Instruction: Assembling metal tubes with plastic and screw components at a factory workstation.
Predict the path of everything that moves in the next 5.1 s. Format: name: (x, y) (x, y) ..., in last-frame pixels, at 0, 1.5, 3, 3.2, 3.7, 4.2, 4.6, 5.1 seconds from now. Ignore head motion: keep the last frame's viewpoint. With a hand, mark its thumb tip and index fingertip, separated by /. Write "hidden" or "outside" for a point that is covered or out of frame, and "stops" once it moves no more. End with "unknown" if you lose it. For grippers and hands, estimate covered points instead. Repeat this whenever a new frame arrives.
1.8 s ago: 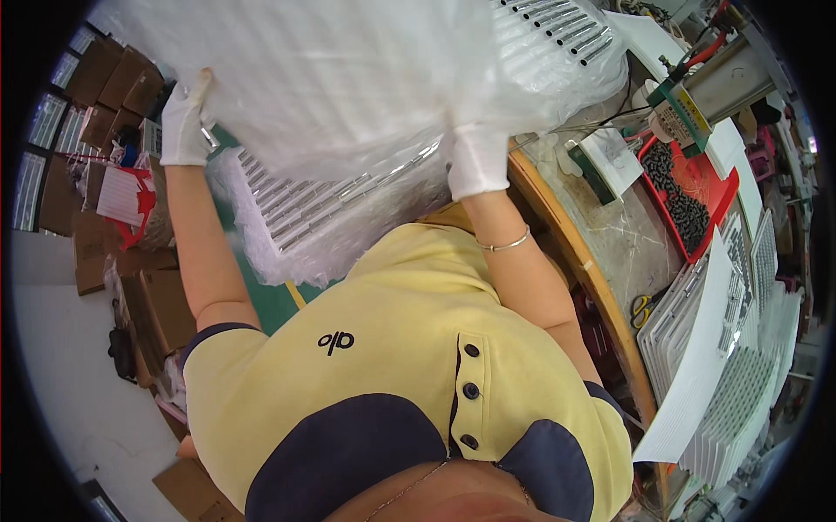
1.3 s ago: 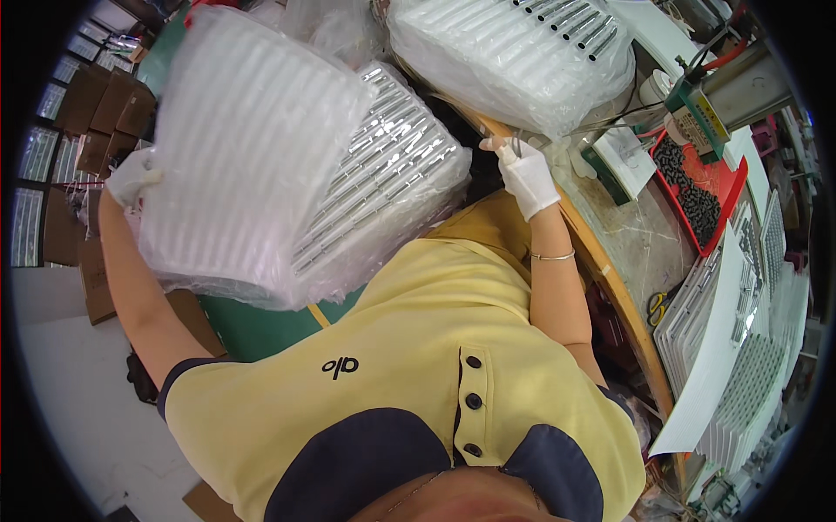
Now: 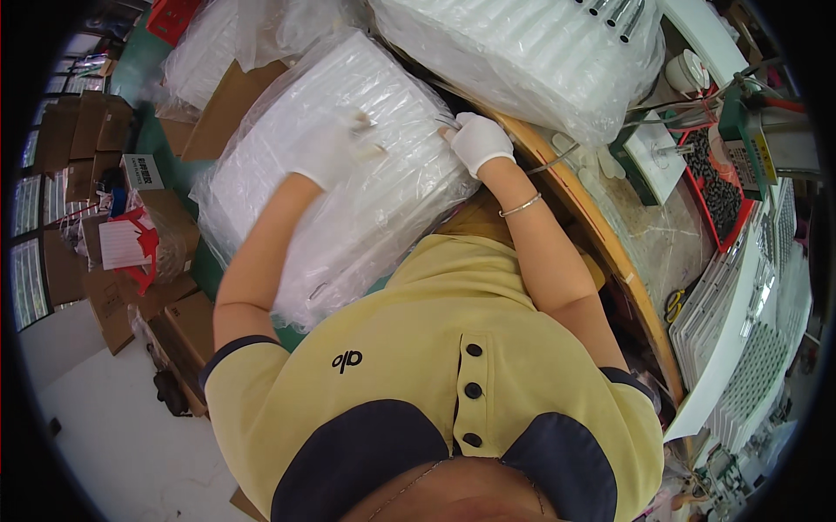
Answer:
metal tweezers: (447, 124) (504, 190) (470, 164) hidden hidden hidden hidden hidden
left hand: (381, 151)/(365, 121) (414, 174)/(393, 151) (413, 139)/(410, 116) (420, 155)/(424, 134) (419, 162)/(429, 145) (366, 140)/(339, 115) (266, 182)/(248, 164) (164, 145)/(159, 140)
right hand: (443, 131)/(460, 134) (492, 198)/(496, 180) (463, 168)/(467, 144) (450, 172)/(446, 148) (454, 173)/(450, 156) (447, 176)/(445, 157) (449, 177)/(451, 156) (436, 179)/(445, 156)

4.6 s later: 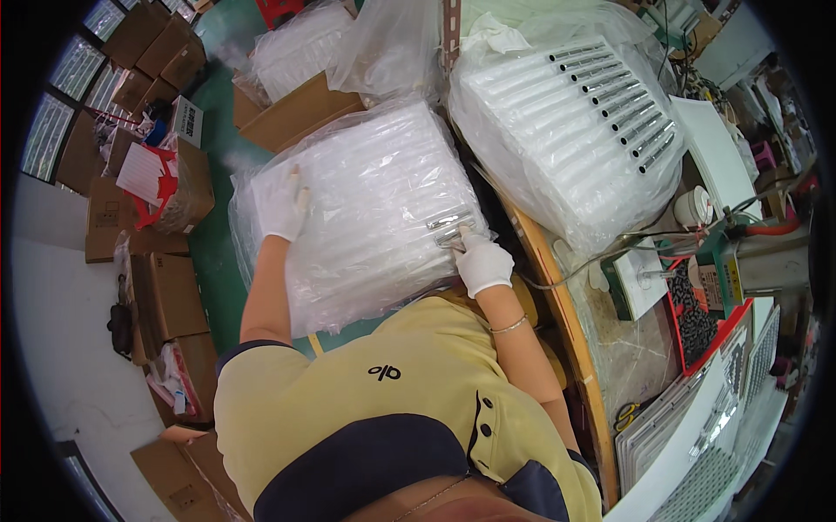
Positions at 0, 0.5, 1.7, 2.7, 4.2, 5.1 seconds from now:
metal tweezers: hidden hidden hidden (656, 357) hidden (610, 510)
chrome tube: hidden hidden (639, 151) (643, 314) (621, 333) (715, 358)
assembled chrome tube: (451, 236) (455, 233) (475, 240) stops
small black plastic insert: hidden hidden hidden (656, 334) (622, 334) hidden
left hand: (305, 190)/(296, 167) (239, 111)/(236, 104) (637, 169)/(629, 155) (639, 322)/(645, 311) (617, 336)/(618, 334) (713, 362)/(712, 358)
right hand: (458, 250)/(466, 233) (448, 246)/(462, 230) (676, 314)/(673, 324) (652, 365)/(660, 367) (683, 445)/(687, 453) (611, 506)/(618, 508)

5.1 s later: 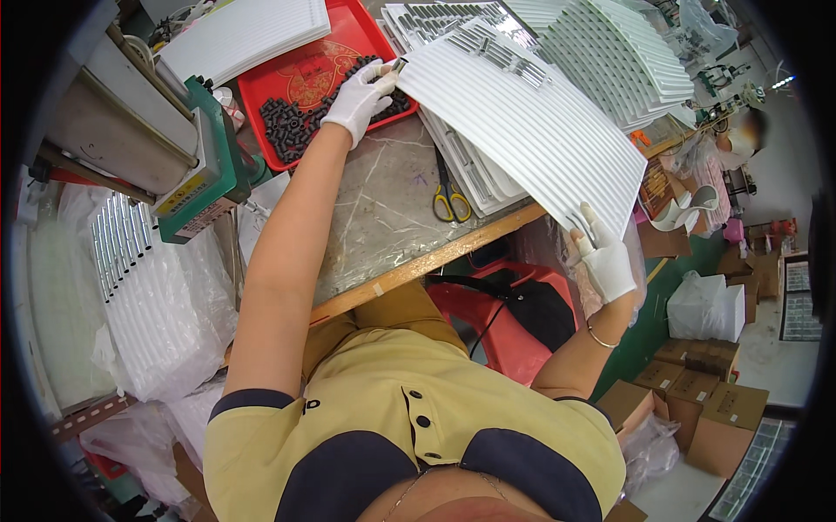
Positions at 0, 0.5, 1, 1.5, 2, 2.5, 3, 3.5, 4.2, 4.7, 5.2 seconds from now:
white ribbed tray holding small metal sleeves: (529, 124) (525, 125) (481, 160) (470, 179) (491, 211) (492, 216) (490, 220) (479, 265) (470, 267) (480, 261) (541, 190)
metal tweezers: (583, 227) (606, 214) (601, 222) (642, 224) (660, 251) hidden hidden hidden hidden hidden hidden
chrome tube: (393, 67) (396, 130) (366, 241) (344, 274) (366, 312) (366, 322) (357, 324) (317, 307) (313, 285) (301, 271) (392, 80)
left hand: (395, 72)/(395, 69) (396, 140)/(397, 142) (367, 250)/(365, 242) (342, 282)/(342, 272) (365, 318)/(363, 314) (363, 325)/(364, 325) (354, 325)/(358, 327) (315, 306)/(313, 318) (311, 289)/(313, 288) (293, 272)/(296, 268) (388, 87)/(391, 90)
right hand: (575, 230)/(584, 209) (599, 216)/(604, 225) (591, 225)/(596, 238) (639, 215)/(643, 231) (655, 248)/(652, 264) (668, 246)/(652, 238) (658, 260)/(635, 237) (642, 282)/(631, 284) (593, 290)/(590, 280) (601, 306)/(602, 286) (621, 255)/(623, 245)

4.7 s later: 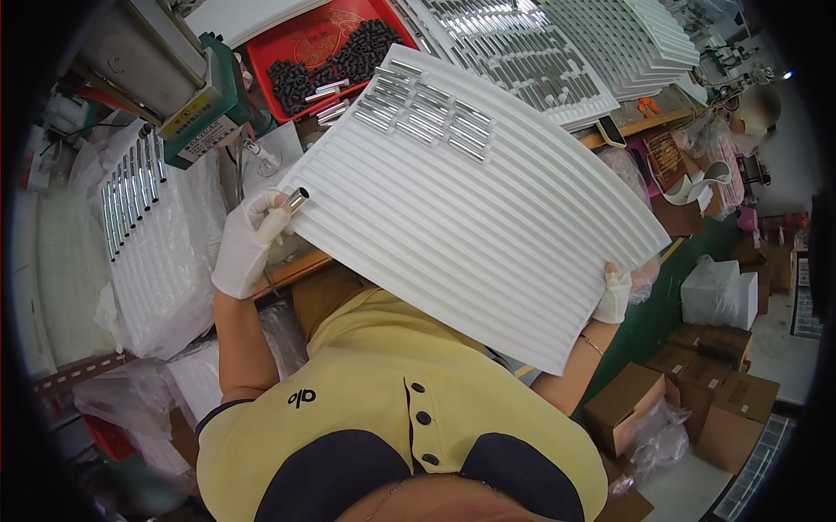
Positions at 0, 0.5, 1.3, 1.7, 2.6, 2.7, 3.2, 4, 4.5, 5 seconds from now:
white ribbed tray holding small metal sleeves: (481, 202) (545, 137) (519, 103) stops
metal tweezers: hidden hidden hidden hidden (329, 111) (328, 128) (322, 161) hidden hidden hidden
chrome tube: (295, 200) (388, 26) (315, 192) (269, 250) (294, 173) (289, 177) (279, 180) (253, 159) stops
chrome tube with inner sleeve: (260, 157) (260, 157) (260, 157) (260, 157) (260, 157) (260, 157) (260, 157) (222, 197) (270, 221) (324, 195)
small black plastic insert: hidden hidden (332, 192) (285, 256) (314, 169) (308, 173) hidden hidden hidden hidden
short silver metal sleeve: (321, 95) (321, 95) (321, 95) (322, 96) (303, 136) (300, 145) (297, 167) hidden hidden hidden
left hand: (288, 206)/(292, 204) (385, 36)/(389, 41) (327, 207)/(340, 198) (280, 263)/(291, 255) (306, 187)/(309, 180) (304, 189)/(308, 183) (303, 193)/(305, 184) (241, 203)/(237, 196) (294, 217)/(291, 221) (346, 198)/(345, 190)
right hand: (612, 264)/(613, 246) (632, 215)/(634, 207) (380, 124)/(385, 109) (337, 94)/(338, 87) (312, 142)/(315, 137) (307, 153)/(311, 145) (296, 190)/(297, 172) (271, 171)/(277, 147) (341, 123)/(338, 101) (356, 138)/(345, 106)

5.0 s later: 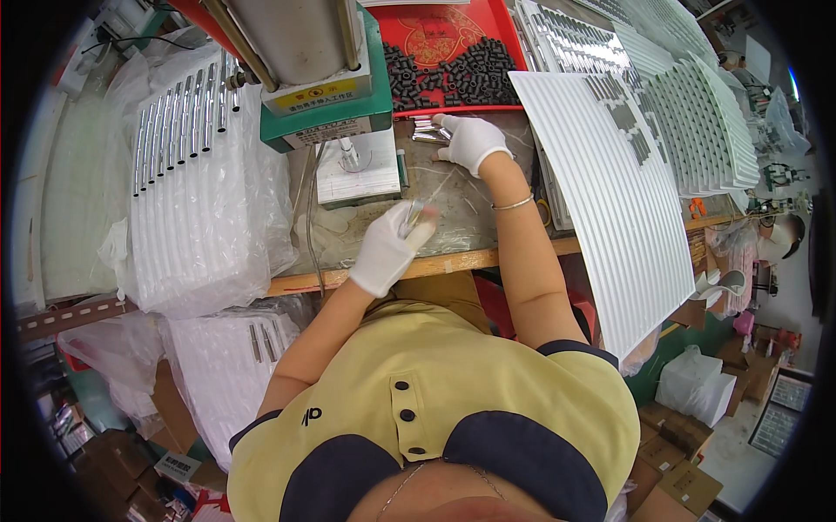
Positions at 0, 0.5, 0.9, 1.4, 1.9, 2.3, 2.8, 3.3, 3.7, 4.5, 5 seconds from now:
chrome tube with inner sleeve: (411, 217) (414, 142) (414, 139) (407, 188) (405, 223) (386, 235) (338, 263) (348, 245) (352, 226) (356, 221) (380, 212)
bunch of short silver metal sleeves: (430, 130) (432, 129) (430, 134) (417, 133) (616, 134) (602, 146) stops
short silver metal sleeve: hidden hidden hidden hidden hidden hidden (415, 157) (406, 151) (618, 173) (592, 167) (592, 167)
left hand: (429, 224)/(429, 215) (437, 142)/(408, 127) (430, 140)/(411, 126) (427, 193)/(428, 173) (419, 235)/(428, 216) (403, 242)/(411, 223) (361, 261)/(365, 244) (345, 237)/(373, 241) (324, 198)/(379, 219) (322, 211)/(373, 203) (330, 199)/(350, 168)
right hand: (444, 157)/(442, 119) (444, 151)/(448, 119) (444, 150)/(445, 129) (441, 151)/(443, 146) (608, 144)/(619, 144) (618, 123)/(642, 133) (411, 166)/(420, 164) (423, 160)/(428, 162) (625, 176)/(629, 176) (362, 230)/(366, 218) (373, 226)/(378, 208)

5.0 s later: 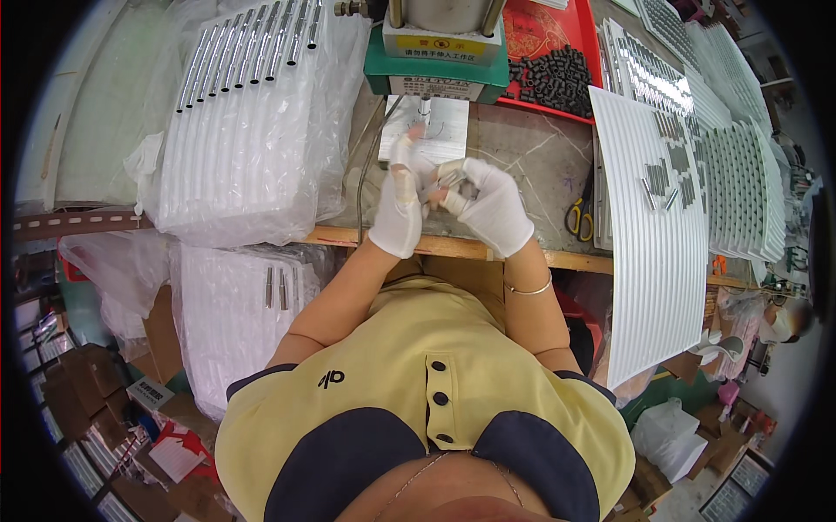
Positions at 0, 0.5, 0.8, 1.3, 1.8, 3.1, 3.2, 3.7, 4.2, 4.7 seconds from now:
metal tweezers: hidden hidden hidden hidden hidden hidden hidden (546, 147) (514, 130) (601, 137)
chrome tube: (425, 114) (382, 127) (391, 139) (433, 199) (470, 156) (435, 125) stops
chrome tube with inner sleeve: (445, 183) (433, 113) (431, 112) (430, 117) (430, 117) (442, 199) (443, 204) (433, 193) (456, 206) (450, 202)
left hand: (401, 157)/(422, 132) (387, 134)/(380, 117) (396, 158)/(394, 140) (446, 211)/(422, 180) (443, 165)/(420, 125) (433, 203)/(432, 199) (434, 202)/(437, 198) (413, 196)/(449, 200) (435, 202)/(460, 237) (451, 212)/(438, 201)
right hand: (433, 195)/(441, 179) (424, 123)/(435, 118) (426, 133)/(444, 107) (436, 209)/(436, 182) (454, 169)/(458, 153) (443, 203)/(444, 188) (448, 202)/(447, 190) (541, 145)/(524, 132) (516, 132)/(494, 141) (588, 142)/(562, 143)

